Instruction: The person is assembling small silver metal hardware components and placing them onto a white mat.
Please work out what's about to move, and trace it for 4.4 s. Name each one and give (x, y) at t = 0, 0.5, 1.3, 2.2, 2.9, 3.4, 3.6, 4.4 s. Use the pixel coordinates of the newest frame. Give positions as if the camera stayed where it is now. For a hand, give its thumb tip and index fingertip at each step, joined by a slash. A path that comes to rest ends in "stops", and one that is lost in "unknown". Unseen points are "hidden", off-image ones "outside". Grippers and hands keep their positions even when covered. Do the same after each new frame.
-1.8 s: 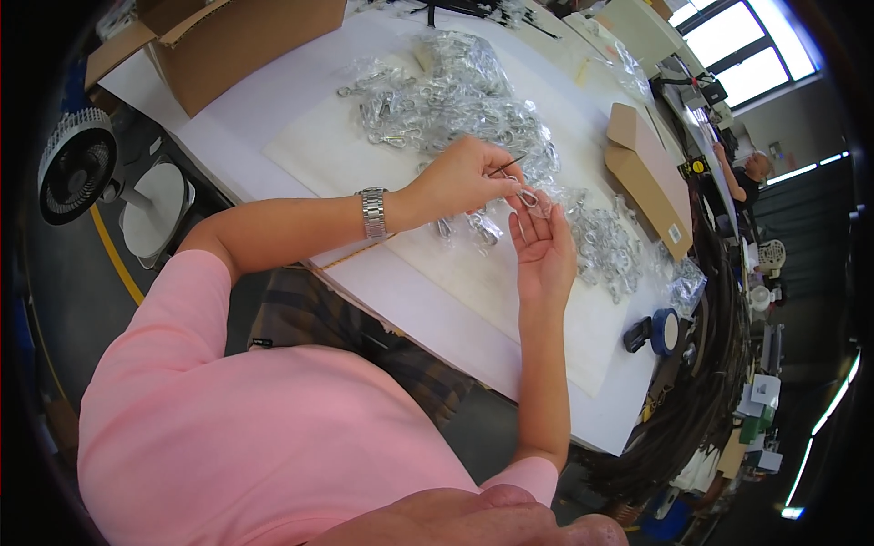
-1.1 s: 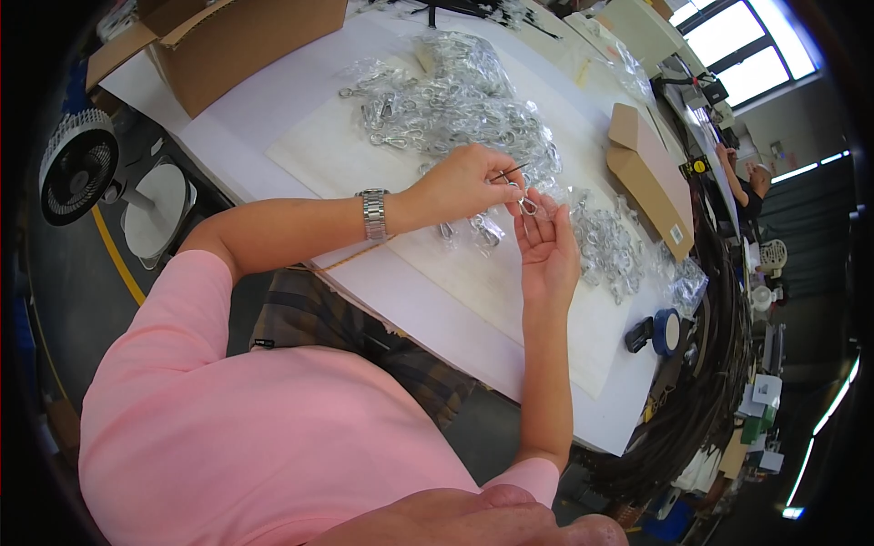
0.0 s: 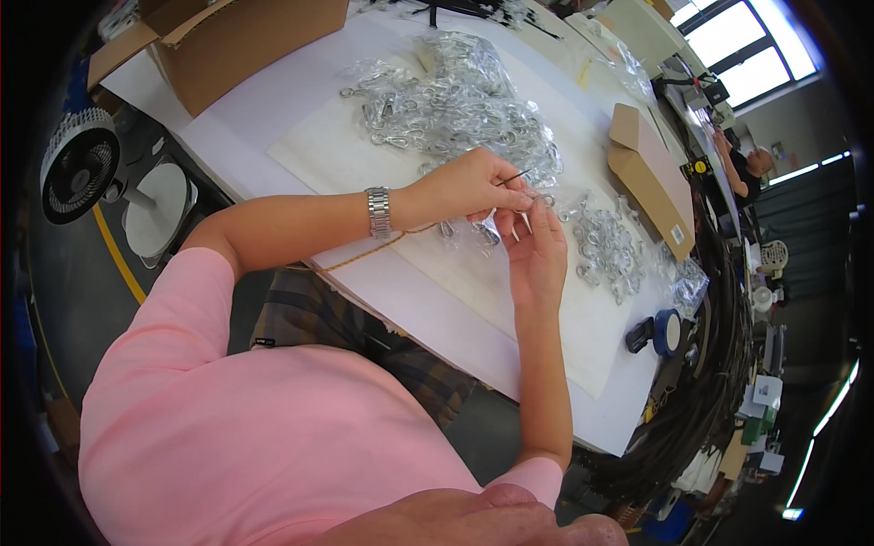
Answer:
yellow-handled thread snips on a cord: (500, 184) (498, 185) (495, 205) (503, 197) (504, 168) (504, 193) (490, 189) (502, 176)
silver snap hook: (538, 201) (503, 222) (521, 209) (530, 204) hidden hidden hidden hidden
silver snap hook: hidden hidden hidden hidden (502, 230) (522, 235) (509, 231) (539, 211)
left hand: (532, 202)/(520, 210) (521, 202)/(510, 210) (515, 196)/(522, 205) (518, 201)/(534, 204) (519, 175)/(518, 185) (521, 214)/(504, 217) (517, 200)/(492, 203) (527, 196)/(516, 203)
right hand: (547, 203)/(528, 190) (518, 212)/(495, 213) (527, 214)/(513, 219) (540, 212)/(527, 205) (503, 237)/(508, 233) (540, 225)/(519, 223) (526, 217)/(504, 221) (546, 214)/(545, 217)

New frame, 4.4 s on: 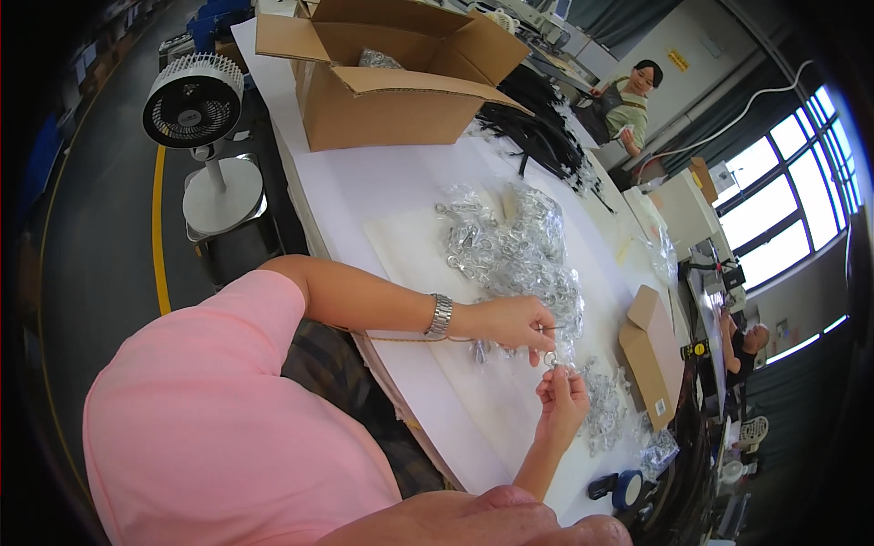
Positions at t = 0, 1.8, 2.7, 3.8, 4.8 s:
yellow-handled thread snips on a cord: (538, 328) (533, 338) (507, 300) (526, 344) (545, 318)
silver snap hook: (554, 363) (553, 358) (520, 338) (541, 357) hidden
left hand: (552, 349)/(541, 352) (546, 358)/(555, 346) (525, 319)/(524, 318) (532, 354)/(541, 360) (551, 326)/(549, 337)
right hand: (560, 367)/(557, 369) (565, 368)/(553, 356) (533, 345)/(516, 347) (543, 362)/(535, 355) (544, 348)/(551, 347)

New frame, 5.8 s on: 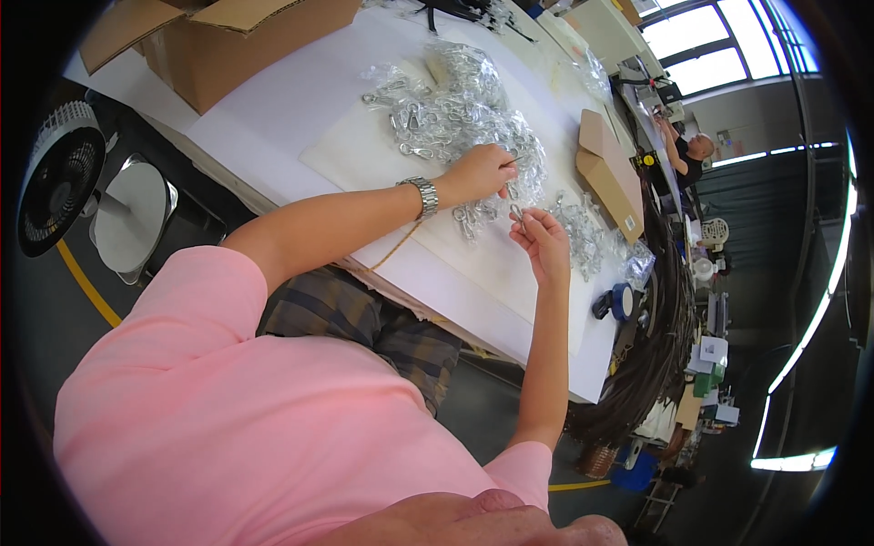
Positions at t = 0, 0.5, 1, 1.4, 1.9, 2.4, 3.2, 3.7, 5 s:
yellow-handled thread snips on a cord: (501, 165) (505, 183) (492, 184) (499, 182) (504, 193) (506, 179) (519, 195) (516, 190) (519, 186)
silver snap hook: (519, 217) (511, 215) (511, 208) (510, 217) (503, 228) (510, 211) (536, 204) (536, 204) (543, 201)
left hand: (517, 172)/(510, 180) (523, 200)/(509, 201) (510, 198)/(488, 200) (511, 197)/(504, 196) (517, 210)/(500, 204) (521, 198)/(508, 196) (539, 212)/(527, 215) (530, 211)/(522, 213) (537, 200)/(536, 191)
right hand: (530, 216)/(525, 210) (521, 211)/(514, 212) (517, 211)/(508, 212) (505, 223)/(492, 227) (508, 221)/(489, 219) (507, 210)/(496, 212) (552, 196)/(529, 183) (555, 201)/(536, 190) (566, 205)/(550, 187)

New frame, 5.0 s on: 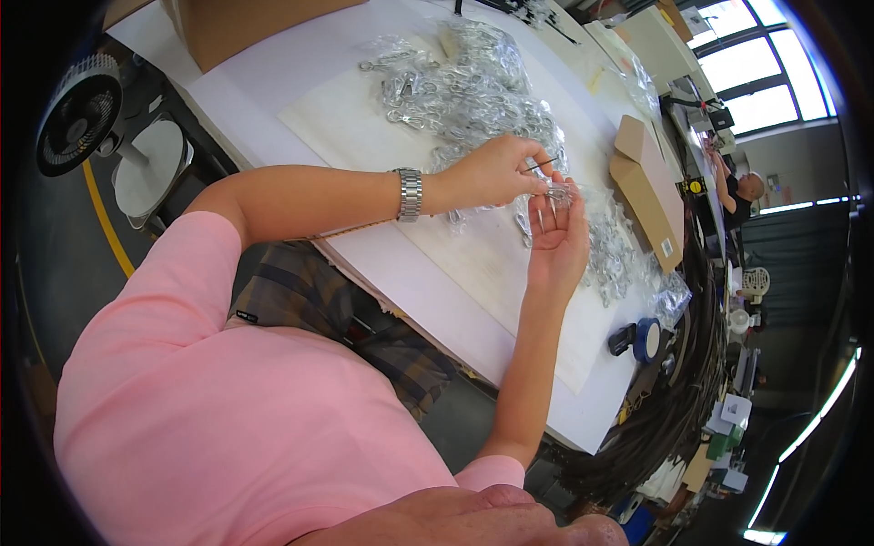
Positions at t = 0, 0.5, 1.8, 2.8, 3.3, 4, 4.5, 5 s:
yellow-handled thread snips on a cord: (526, 169) (530, 171) (527, 164) (527, 166) (523, 164) (523, 175) (515, 198) (523, 181)
silver snap hook: (557, 192) (557, 193) (541, 196) (571, 212) hidden hidden hidden hidden
silver snap hook: hidden hidden hidden (525, 230) (530, 223) (561, 208) (557, 216) (548, 194)
left hand: (547, 187)/(548, 179) (551, 185)/(559, 167) (550, 182)/(553, 191) (540, 174)/(545, 174) (533, 183)/(539, 179) (551, 192)/(535, 203) (543, 220)/(534, 228) (545, 203)/(542, 207)
right hand: (586, 201)/(569, 181) (577, 198)/(558, 177) (556, 203)/(533, 195) (574, 213)/(568, 210) (536, 233)/(539, 232) (571, 207)/(565, 204) (582, 205)/(569, 209) (565, 197)/(551, 181)

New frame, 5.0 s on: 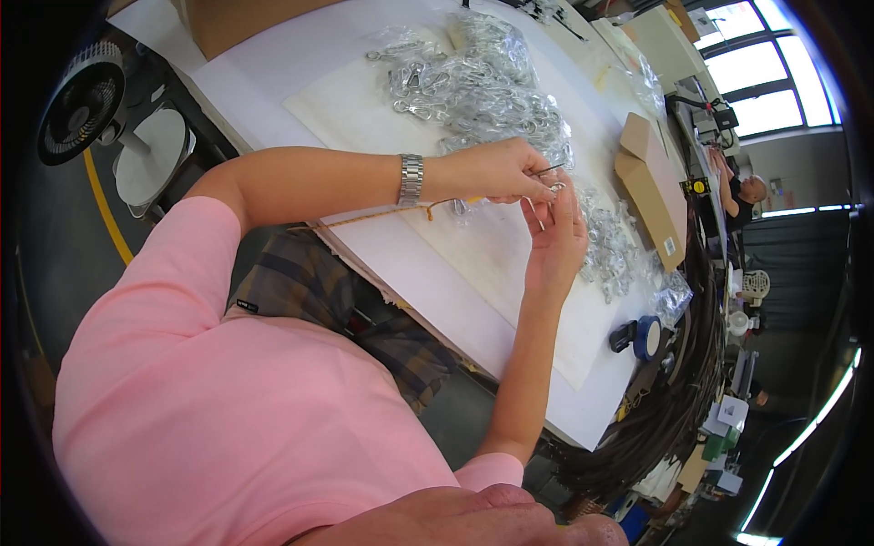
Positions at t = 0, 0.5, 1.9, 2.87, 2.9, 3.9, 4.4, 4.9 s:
yellow-handled thread snips on a cord: (530, 175) (533, 161) (534, 168) (532, 151) (533, 137) (535, 177) (531, 189) (530, 149)
silver snap hook: (554, 188) (559, 182) (561, 203) (535, 199) (538, 200) (549, 194) (547, 199) hidden
left hand: (551, 197)/(548, 202) (552, 182)/(546, 184) (557, 191)/(537, 194) (548, 171)/(550, 177) (547, 159)/(549, 166) (540, 183)/(548, 192) (538, 184)/(550, 183) (543, 162)/(541, 172)
right hand: (571, 192)/(557, 176) (592, 208)/(575, 193) (580, 201)/(563, 190) (536, 200)/(524, 203) (539, 200)/(525, 202) (549, 197)/(534, 192) (541, 193)/(526, 194) (566, 191)/(574, 184)

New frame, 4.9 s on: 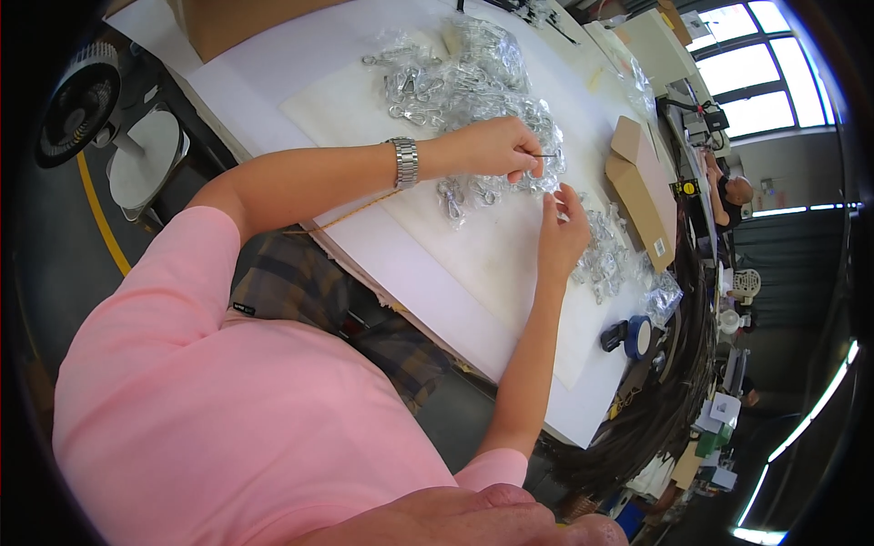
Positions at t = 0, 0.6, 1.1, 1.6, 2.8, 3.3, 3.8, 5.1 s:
yellow-handled thread snips on a cord: (524, 153) (535, 158) (528, 140) (516, 174) (530, 164) (523, 173) (532, 170) (519, 190)
silver snap hook: hidden (549, 183) (533, 203) (557, 208) (535, 216) (531, 212) (548, 213) (552, 209)
left hand: (538, 166)/(535, 176) (542, 168)/(538, 177) (541, 152)/(536, 161) (534, 195)/(520, 199) (543, 194)/(529, 192) (536, 196)/(524, 190) (550, 191)/(527, 194) (539, 214)/(532, 221)
right hand: (559, 193)/(568, 187) (537, 183)/(563, 173) (527, 212)/(533, 198) (572, 211)/(573, 201) (564, 219)/(555, 215) (530, 214)/(523, 207) (549, 207)/(537, 203) (591, 210)/(570, 189)

